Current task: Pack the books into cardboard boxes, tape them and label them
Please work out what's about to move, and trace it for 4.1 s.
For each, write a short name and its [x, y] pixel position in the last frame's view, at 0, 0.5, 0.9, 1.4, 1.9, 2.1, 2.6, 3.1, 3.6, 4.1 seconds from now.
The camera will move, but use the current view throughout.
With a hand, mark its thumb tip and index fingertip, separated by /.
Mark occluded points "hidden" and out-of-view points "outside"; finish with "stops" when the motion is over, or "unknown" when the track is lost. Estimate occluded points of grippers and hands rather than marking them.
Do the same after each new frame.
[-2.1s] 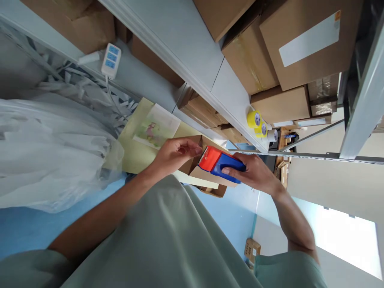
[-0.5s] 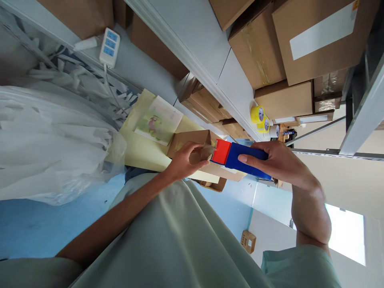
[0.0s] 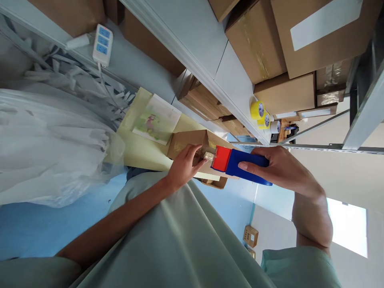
red and blue tape dispenser: [238, 164] [237, 164] [245, 163] [237, 163] [222, 160] [219, 159] [234, 167] [253, 174] [240, 171] [241, 172]
narrow cardboard box: [201, 150] [203, 151] [207, 152] [216, 155] [227, 159] [227, 159] [223, 158] stops
left hand: [203, 158]/[202, 147] [205, 157]/[214, 142] [205, 156]/[210, 144] [203, 157]/[210, 143] [203, 156]/[205, 139] [207, 150]/[201, 142] [203, 144]/[195, 141] [205, 146]/[197, 143] [200, 144]/[194, 139] [203, 145]/[195, 144]
right hand: [236, 164]/[254, 172] [237, 164]/[254, 172] [245, 161]/[261, 171] [237, 160]/[249, 168] [228, 159]/[233, 163] [228, 159]/[229, 161] [245, 168]/[244, 171] [260, 173]/[258, 178] [247, 171]/[248, 173] [247, 172]/[249, 176]

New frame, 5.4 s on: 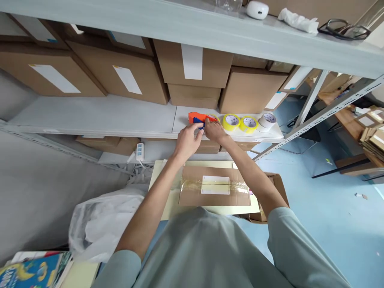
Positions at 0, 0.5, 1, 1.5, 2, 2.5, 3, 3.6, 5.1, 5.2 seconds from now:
narrow cardboard box: [215, 186] [215, 186] [214, 184] [216, 187] [214, 180] [213, 184] [216, 177] [217, 171] [218, 182] [218, 182]
left hand: [202, 130]/[205, 125] [181, 176]/[178, 172] [198, 182]/[185, 181] [187, 184]/[185, 191] [191, 207]/[188, 204] [188, 181]/[186, 177] [183, 175]/[186, 176] unknown
right hand: [207, 128]/[206, 122] [239, 161]/[240, 153] [238, 183]/[248, 179] [248, 185]/[245, 182] [241, 205]/[239, 200] [240, 178]/[239, 176] [254, 178]/[248, 178] [253, 178]/[246, 182] [245, 183]/[247, 182] [241, 187]/[244, 186]

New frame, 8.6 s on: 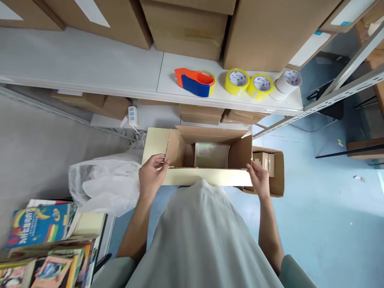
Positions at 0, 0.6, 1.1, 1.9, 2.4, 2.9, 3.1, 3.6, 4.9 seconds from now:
narrow cardboard box: [209, 150] [191, 159] [189, 151] [190, 156] [206, 157] [206, 156] [206, 157] [207, 156] [208, 160]
left hand: [168, 161]/[165, 157] [162, 174]/[162, 157] [166, 153]/[147, 129] [164, 155]/[158, 147] [184, 155]/[178, 148] [180, 151]/[175, 148] [180, 151]/[171, 146] [181, 153]/[173, 147] [181, 156]/[172, 147]
right hand: [246, 164]/[246, 160] [213, 170]/[214, 161] [215, 158]/[220, 153] [214, 160]/[218, 153] [235, 158]/[235, 157] [234, 153]/[235, 154] [234, 153]/[236, 154] [232, 152]/[236, 151] [226, 158]/[236, 155]

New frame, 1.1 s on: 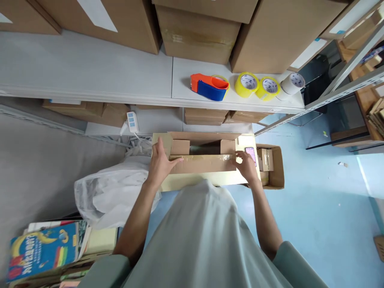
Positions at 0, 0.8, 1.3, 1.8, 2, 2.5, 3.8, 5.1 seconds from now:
narrow cardboard box: [201, 154] [203, 158] [219, 158] [218, 156] [218, 157] [219, 157] [219, 160] [219, 161]
left hand: [183, 157]/[163, 135] [182, 160]/[175, 152] [200, 158]/[193, 152] [197, 154]/[190, 152] [196, 155]/[186, 150] [197, 156]/[188, 151] [197, 159]/[186, 151] [197, 159]/[184, 150]
right hand: [231, 158]/[233, 153] [232, 160]/[232, 153] [249, 156]/[247, 155] [247, 152]/[247, 153] [248, 151]/[248, 152] [246, 151]/[248, 150] [240, 157]/[248, 153] [243, 158]/[249, 154]

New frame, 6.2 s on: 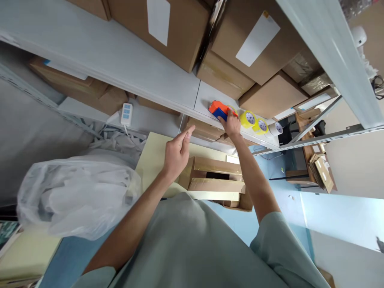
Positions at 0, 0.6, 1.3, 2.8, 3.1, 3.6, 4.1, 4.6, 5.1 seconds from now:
red and blue tape dispenser: [221, 111] [209, 161] [206, 166] [209, 183] [229, 178] [218, 174] [213, 176] [212, 176] [227, 176]
narrow cardboard box: [215, 175] [215, 175] [215, 175] [215, 175] [215, 175] [215, 175] [201, 174] [205, 173] [212, 174]
left hand: [189, 135]/[195, 125] [175, 162]/[181, 148] [180, 176]/[185, 166] [191, 174]/[192, 179] [181, 167]/[180, 171] [190, 167]/[189, 171] [192, 183]/[190, 163] [196, 174]/[198, 167] [195, 178]/[197, 167]
right hand: [219, 114]/[226, 108] [205, 173]/[211, 158] [206, 177]/[210, 164] [202, 186]/[215, 181] [218, 179]/[236, 182] [207, 173]/[226, 177] [202, 176]/[220, 178] [205, 177]/[222, 177] [222, 175]/[235, 179]

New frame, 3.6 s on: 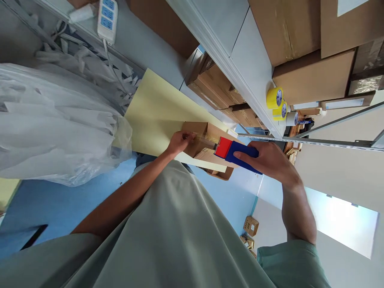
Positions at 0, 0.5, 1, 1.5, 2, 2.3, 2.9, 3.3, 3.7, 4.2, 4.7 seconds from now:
red and blue tape dispenser: [236, 153] [231, 154] [230, 154] [236, 155] [224, 152] [229, 151] [250, 159] [241, 156] [241, 157] [241, 158] [246, 158]
narrow cardboard box: [208, 143] [205, 144] [207, 143] [214, 146] [218, 149] [218, 147] [214, 145] [214, 146] [215, 146] stops
left hand: [197, 133]/[194, 138] [199, 152]/[202, 130] [203, 143]/[206, 136] [199, 147]/[205, 136] [210, 138]/[202, 133] [212, 133]/[201, 132] [204, 132]/[200, 131] [204, 131]/[200, 131] [206, 133]/[200, 132] [212, 133]/[203, 130] [209, 142]/[199, 135]
right hand: [233, 151]/[247, 159] [227, 153]/[242, 159] [228, 154]/[242, 158] [233, 154]/[242, 160] [225, 152]/[227, 151] [230, 151]/[229, 150] [250, 159]/[252, 161] [242, 157]/[242, 158] [242, 158]/[242, 159] [242, 159]/[243, 161] [247, 155]/[241, 161]

